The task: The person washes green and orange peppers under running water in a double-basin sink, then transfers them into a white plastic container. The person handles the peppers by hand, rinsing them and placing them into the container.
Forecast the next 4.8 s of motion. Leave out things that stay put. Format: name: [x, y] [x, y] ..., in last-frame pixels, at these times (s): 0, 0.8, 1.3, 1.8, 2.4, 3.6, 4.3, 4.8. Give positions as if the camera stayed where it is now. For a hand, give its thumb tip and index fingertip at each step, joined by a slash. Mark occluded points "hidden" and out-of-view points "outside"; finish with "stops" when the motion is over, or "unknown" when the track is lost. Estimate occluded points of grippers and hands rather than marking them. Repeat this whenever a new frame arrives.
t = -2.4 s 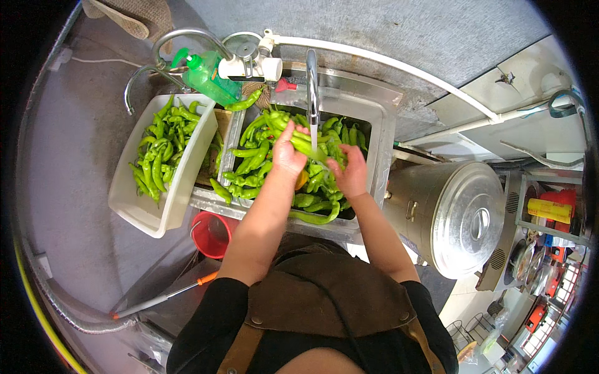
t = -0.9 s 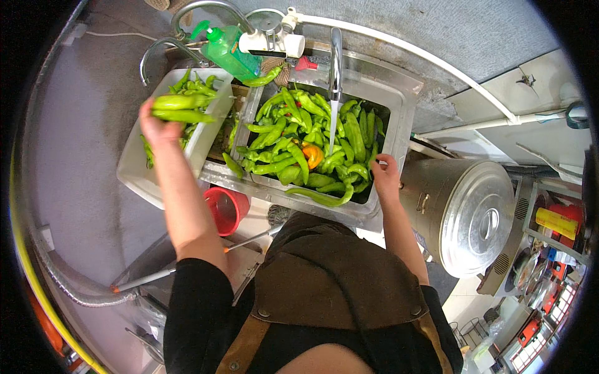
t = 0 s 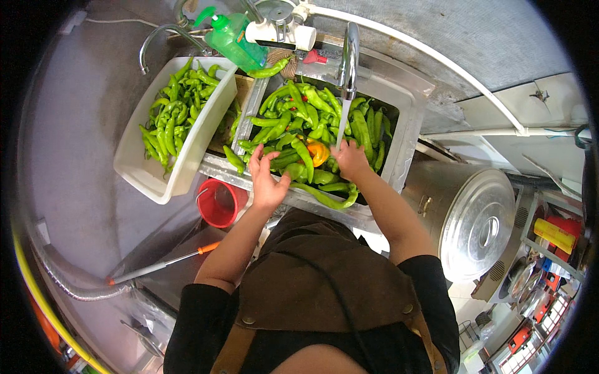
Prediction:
bunch of green peppers: [348, 161] [351, 126] [344, 129] [274, 112] hidden hidden hidden hidden
bunch of green peppers: hidden hidden hidden hidden [339, 122] [179, 118] hidden hidden
long orange pepper with green pepper: [317, 152] [317, 152] [317, 152] [317, 152] [317, 152] [317, 152] [316, 153] [314, 123]
left hand: [284, 173]/[276, 153] [338, 123]/[346, 116] [321, 121]/[342, 115] [245, 117]/[267, 101] [347, 133]/[346, 122] [167, 88]/[170, 93] [318, 166]/[310, 141] [305, 129]/[303, 115]
right hand: [345, 169]/[336, 149] [354, 144]/[366, 116] [362, 140]/[373, 120] [350, 164]/[359, 148] [353, 118]/[357, 112] [375, 168]/[390, 152] [391, 203]/[405, 192] [394, 201]/[403, 191]

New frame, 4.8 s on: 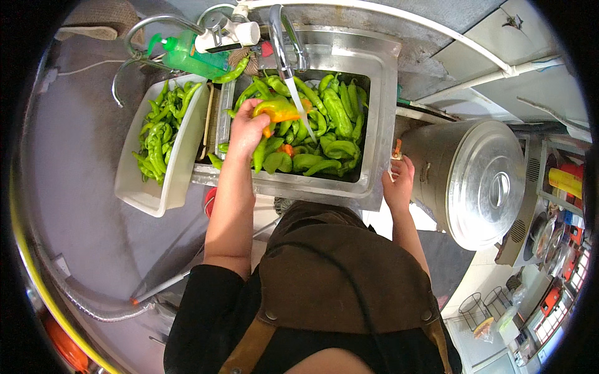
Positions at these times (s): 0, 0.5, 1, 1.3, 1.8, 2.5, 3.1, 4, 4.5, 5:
long orange pepper with green pepper: [279, 110] [302, 98] [289, 118] [319, 92] [239, 105] [167, 101] stops
bunch of green peppers: hidden hidden hidden hidden hidden [274, 156] [293, 138] [296, 137] [280, 125] [133, 126]
left hand: [270, 118]/[267, 105] [295, 110]/[308, 103] [275, 144]/[301, 116] [309, 123]/[307, 96] [227, 126]/[231, 106] [282, 167]/[282, 138] [282, 107]/[302, 113] [273, 109]/[299, 106] [273, 133]/[285, 110] [147, 135]/[125, 125]
right hand: [386, 173]/[394, 161] [380, 169]/[385, 161] [380, 171]/[384, 163] [374, 171]/[377, 163] [370, 172]/[372, 166] [356, 169]/[358, 163] [367, 176]/[370, 171] [371, 176]/[374, 170] [371, 171]/[372, 166] [365, 167]/[367, 163]

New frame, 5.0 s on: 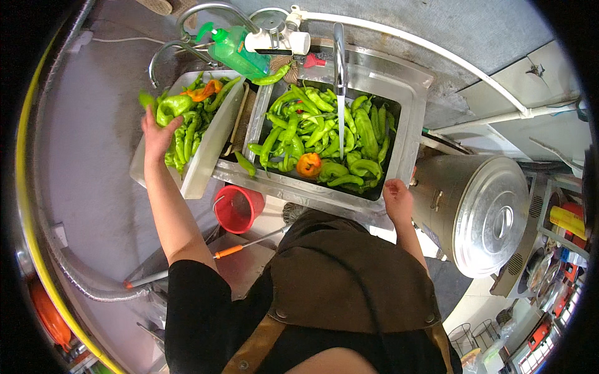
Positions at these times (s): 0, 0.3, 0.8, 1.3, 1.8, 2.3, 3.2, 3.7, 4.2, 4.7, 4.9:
bunch of green peppers: [168, 108] [186, 127] hidden hidden hidden hidden hidden hidden hidden hidden hidden
bunch of green peppers: hidden hidden hidden hidden [312, 105] [319, 103] [327, 146] [332, 156] [251, 89] [189, 120] hidden
left hand: [182, 119]/[159, 104] [304, 143]/[289, 115] [323, 121]/[319, 116] [249, 99]/[237, 94] [310, 123]/[327, 97] [318, 115]/[334, 105] [333, 127]/[334, 121] [331, 131]/[330, 125] [255, 91]/[245, 76] [242, 135]/[214, 122] [259, 149]/[241, 144]
right hand: [387, 188]/[388, 185] [386, 187]/[388, 184] [395, 206]/[397, 203] [392, 201]/[394, 198] [391, 211]/[394, 208] [381, 211]/[383, 208] [403, 214]/[407, 211] [403, 224]/[406, 221] [397, 214]/[399, 212] [392, 207]/[394, 204] [396, 209]/[398, 205]

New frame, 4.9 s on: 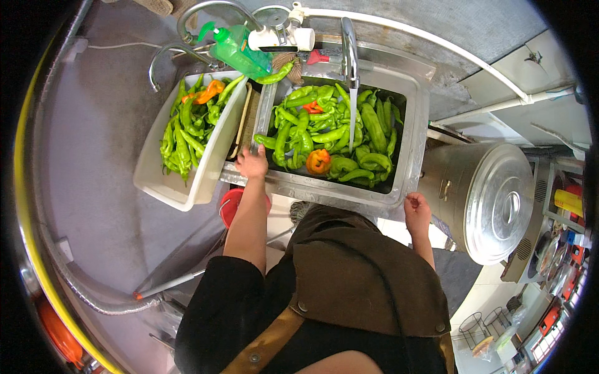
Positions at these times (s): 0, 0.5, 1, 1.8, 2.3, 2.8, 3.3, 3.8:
large bunch of green peppers: hidden [298, 132] [296, 136] [343, 119] [343, 116] [341, 128] [332, 109] [200, 109]
left hand: [264, 150]/[245, 146] [295, 133]/[279, 122] [302, 135]/[270, 119] [353, 118]/[325, 94] [350, 136]/[326, 103] [353, 149]/[327, 117] [331, 114]/[297, 93] [198, 116]/[183, 111]

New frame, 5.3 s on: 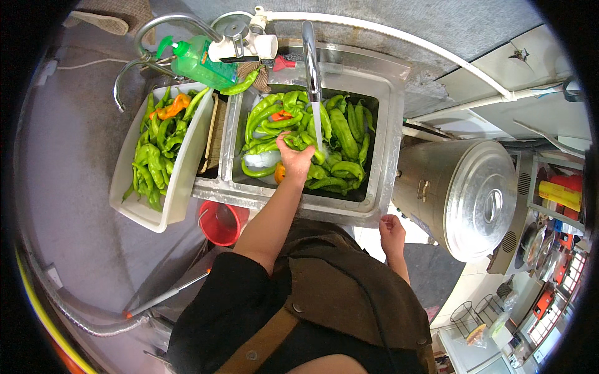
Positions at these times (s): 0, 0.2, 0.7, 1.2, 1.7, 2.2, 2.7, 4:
bunch of green peppers: [303, 146] [318, 142] [330, 137] [271, 140] [152, 162] hidden hidden hidden
bunch of long green peppers: hidden hidden hidden hidden hidden [310, 127] [304, 124] [313, 140]
left hand: [312, 143]/[291, 131] [322, 144]/[304, 123] [313, 116]/[301, 113] [257, 126]/[237, 117] [207, 139]/[178, 131] [331, 125]/[304, 125] [322, 129]/[304, 122] [321, 149]/[313, 133]
right hand: [382, 223]/[384, 219] [381, 220]/[383, 216] [380, 217]/[381, 213] [378, 210]/[379, 206] [373, 209]/[374, 206] [384, 233]/[386, 230] [380, 226]/[381, 223] [339, 153]/[341, 149]

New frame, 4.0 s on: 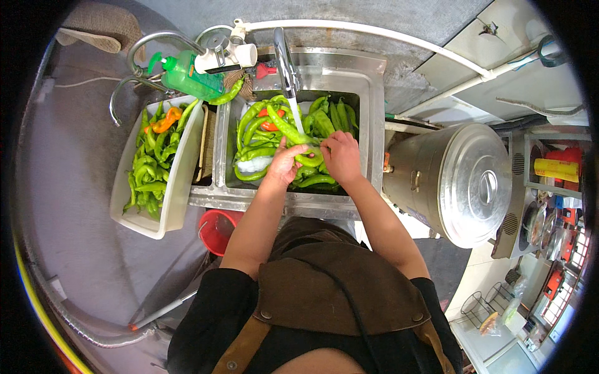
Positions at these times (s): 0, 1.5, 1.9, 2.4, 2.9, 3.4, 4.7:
bunch of long green peppers: [298, 138] [250, 145] [108, 179] [146, 174] hidden hidden hidden
bunch of green peppers: hidden hidden hidden hidden [308, 162] [310, 141] [307, 143]
left hand: [307, 147]/[299, 134] [259, 161]/[263, 135] [116, 188]/[118, 172] [289, 188]/[290, 152] [311, 178]/[316, 152] [302, 150]/[294, 139] [291, 128]/[297, 129]
right hand: [324, 149]/[326, 145] [367, 191]/[377, 172] [361, 187]/[369, 172] [367, 194]/[375, 179] [373, 209]/[378, 199] [373, 204]/[377, 197] [331, 144]/[330, 139]

